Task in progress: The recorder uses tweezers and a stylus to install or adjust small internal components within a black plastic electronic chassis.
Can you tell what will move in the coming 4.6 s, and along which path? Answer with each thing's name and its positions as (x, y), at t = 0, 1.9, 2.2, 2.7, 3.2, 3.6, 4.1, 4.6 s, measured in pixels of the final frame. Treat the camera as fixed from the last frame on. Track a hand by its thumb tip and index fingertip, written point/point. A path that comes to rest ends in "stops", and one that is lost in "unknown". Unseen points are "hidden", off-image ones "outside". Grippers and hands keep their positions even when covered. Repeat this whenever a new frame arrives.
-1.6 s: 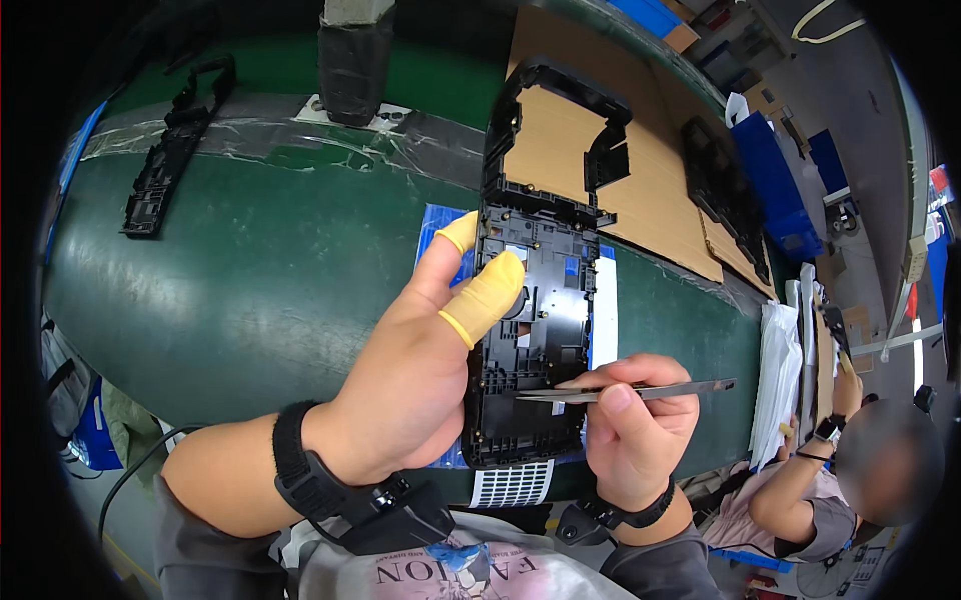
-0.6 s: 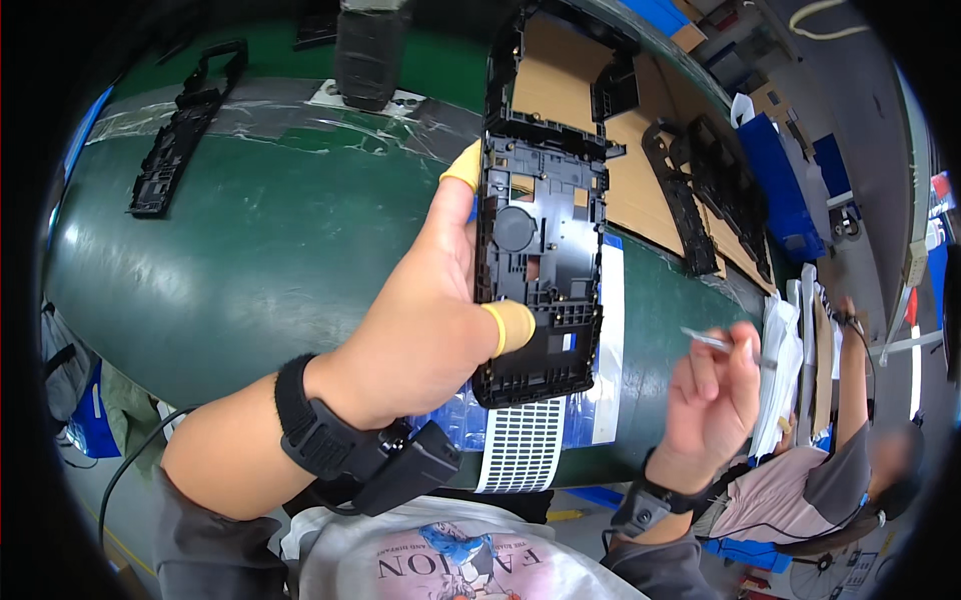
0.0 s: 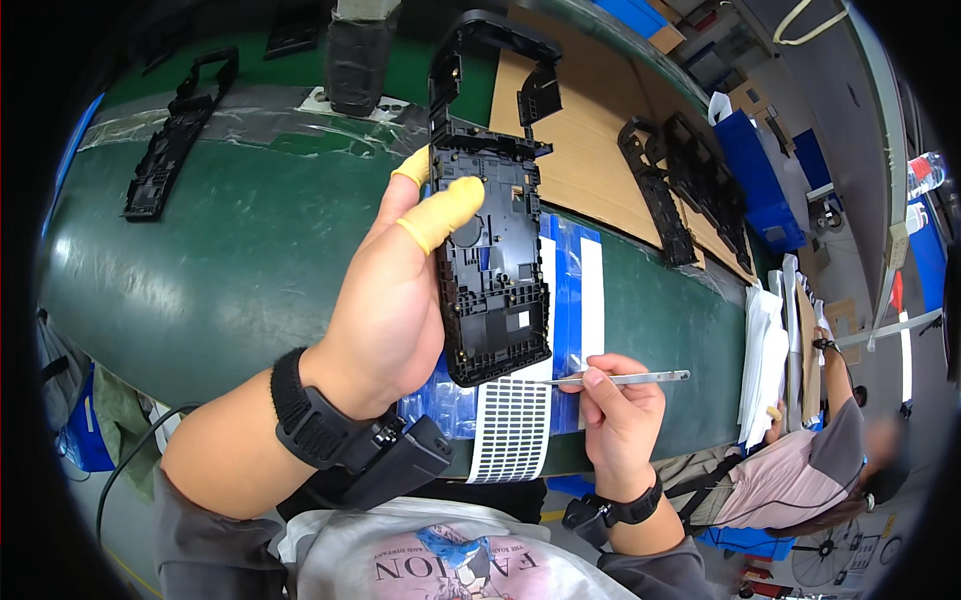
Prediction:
metal tweezers: (619, 379) (679, 299) (723, 287) (728, 288) (599, 307) (605, 373) (607, 373) (638, 373)
black plastic chassis: (490, 202) (531, 241) (522, 76) (495, 47) hidden hidden hidden hidden
black plastic chassis: (658, 192) (658, 192) (658, 192) (672, 201) (595, 127) (495, 170) (491, 173) (492, 181)
left hand: (473, 186)/(483, 144) (525, 266)/(523, 200) (508, 71)/(506, 61) (664, 205)/(641, 189) (549, 79)/(562, 81) (421, 142)/(457, 132) (463, 169)/(472, 131) (486, 189)/(486, 155)
right hand: (593, 374)/(593, 356) (685, 294)/(678, 272) (732, 275)/(725, 256) (736, 273)/(729, 258) (571, 303)/(568, 284) (576, 370)/(575, 351) (576, 369)/(577, 351) (630, 366)/(630, 348)

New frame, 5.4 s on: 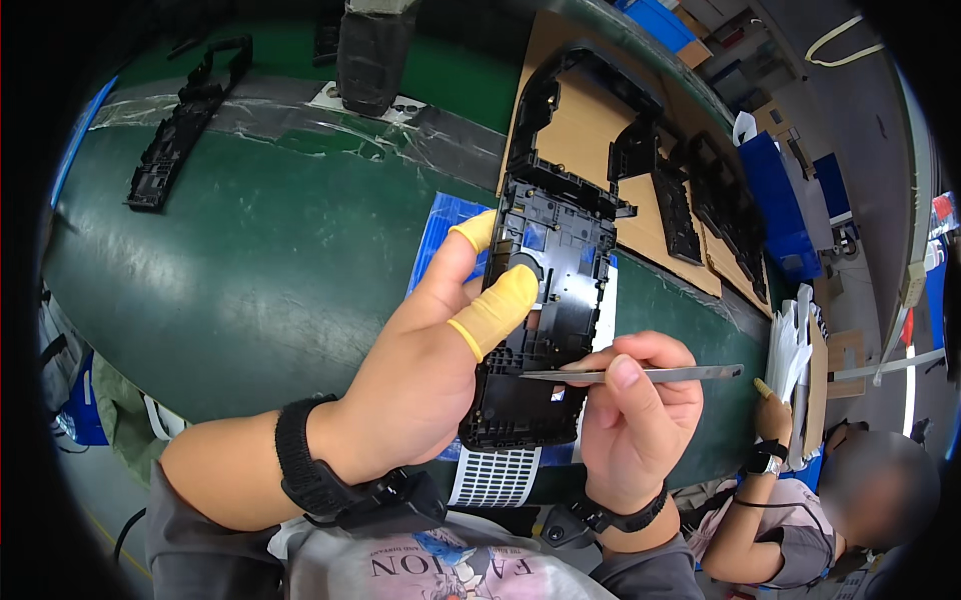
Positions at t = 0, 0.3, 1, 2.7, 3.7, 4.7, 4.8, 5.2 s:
metal tweezers: (631, 375) (629, 374) (633, 423) (634, 362) (671, 382) (637, 403) (634, 400) (630, 387)
black plastic chassis: (556, 252) (550, 256) (474, 169) (552, 284) (575, 282) (553, 274) (548, 271) (553, 276)
left hand: (525, 270)/(531, 222) (525, 269)/(535, 221) (507, 251)/(475, 123) (514, 277)/(543, 250) (529, 324)/(531, 232) (533, 307)/(526, 222) stops
right hand: (624, 373)/(627, 340) (617, 368)/(623, 340) (618, 416)/(626, 390) (619, 353)/(627, 322) (676, 373)/(679, 345) (619, 396)/(628, 368) (619, 389)/(629, 361) (624, 380)/(629, 349)

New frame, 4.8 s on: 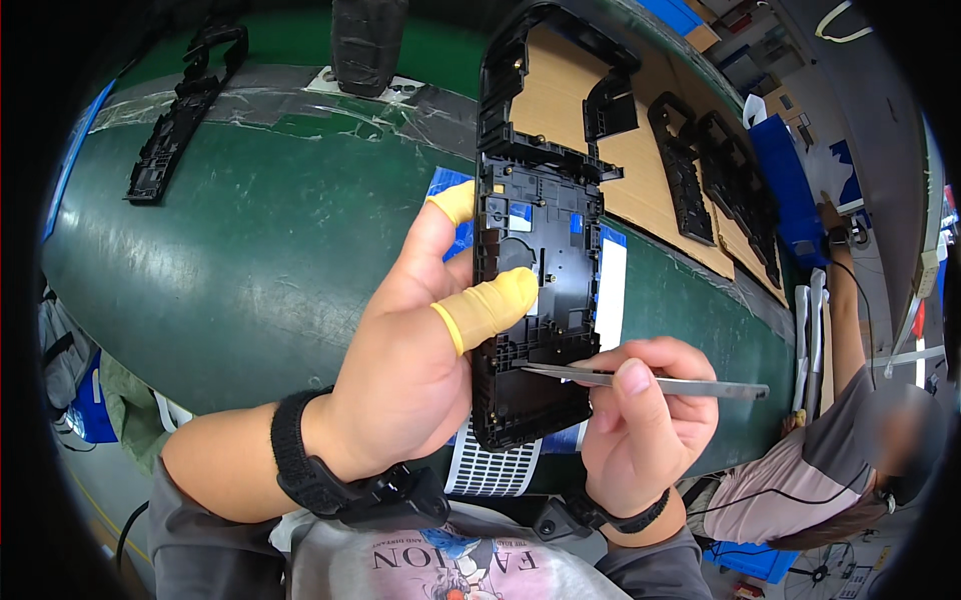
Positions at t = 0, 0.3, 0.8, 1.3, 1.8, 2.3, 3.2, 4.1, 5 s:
metal tweezers: (646, 382) (641, 368) (644, 373) (642, 365) (645, 369) (644, 364) (734, 290) (730, 291) (730, 271)
black plastic chassis: (544, 228) (548, 231) (551, 235) (550, 233) (554, 232) (555, 232) (569, 211) (572, 222) hidden
left hand: (530, 274)/(524, 195) (533, 273)/(528, 189) (529, 274)/(532, 194) (525, 276)/(529, 192) (531, 278)/(528, 194) (539, 284)/(531, 191) (556, 312)/(540, 171) (523, 263)/(540, 172) (554, 30)/outside
right hand: (630, 370)/(640, 340) (634, 361)/(640, 327) (635, 375)/(641, 340) (637, 359)/(639, 325) (642, 371)/(643, 331) (636, 357)/(635, 324) (761, 299)/(752, 272) (760, 298)/(749, 274) (751, 280)/(744, 269)

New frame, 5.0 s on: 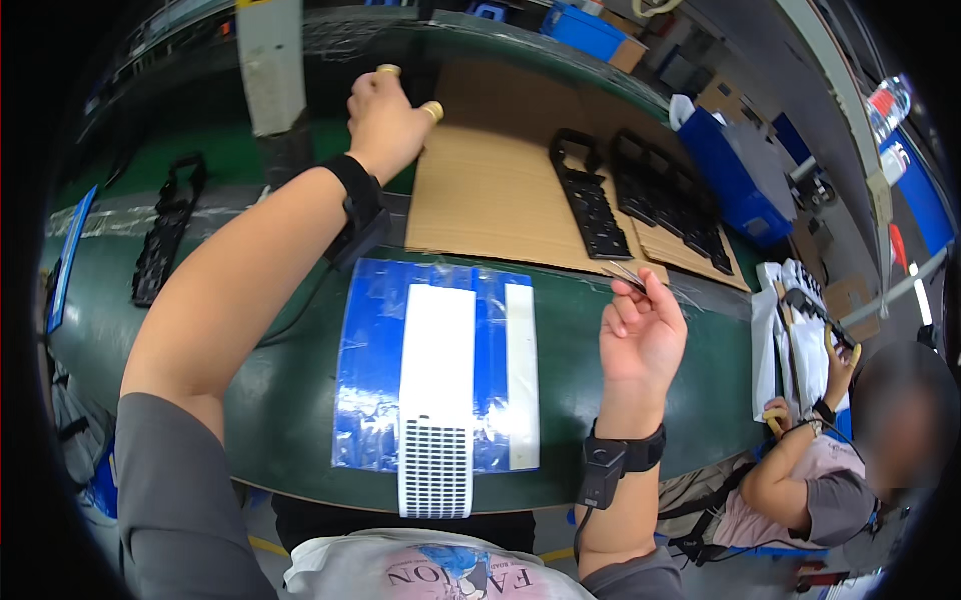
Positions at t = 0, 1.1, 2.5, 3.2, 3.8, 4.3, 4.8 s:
metal tweezers: (631, 279) (529, 359) (485, 400) (480, 392) (482, 393) (482, 391) (490, 401)
black plastic chassis: (589, 198) (350, 272) (396, 324) (391, 319) hidden hidden (392, 320)
left hand: (435, 110)/(401, 81) (330, 234)/(357, 235) (360, 311)/(396, 304) (366, 316)/(398, 301) unknown
right hand: (655, 280)/(645, 272) (490, 356)/(488, 348) (456, 407)/(456, 379) (452, 401)/(451, 371) stops

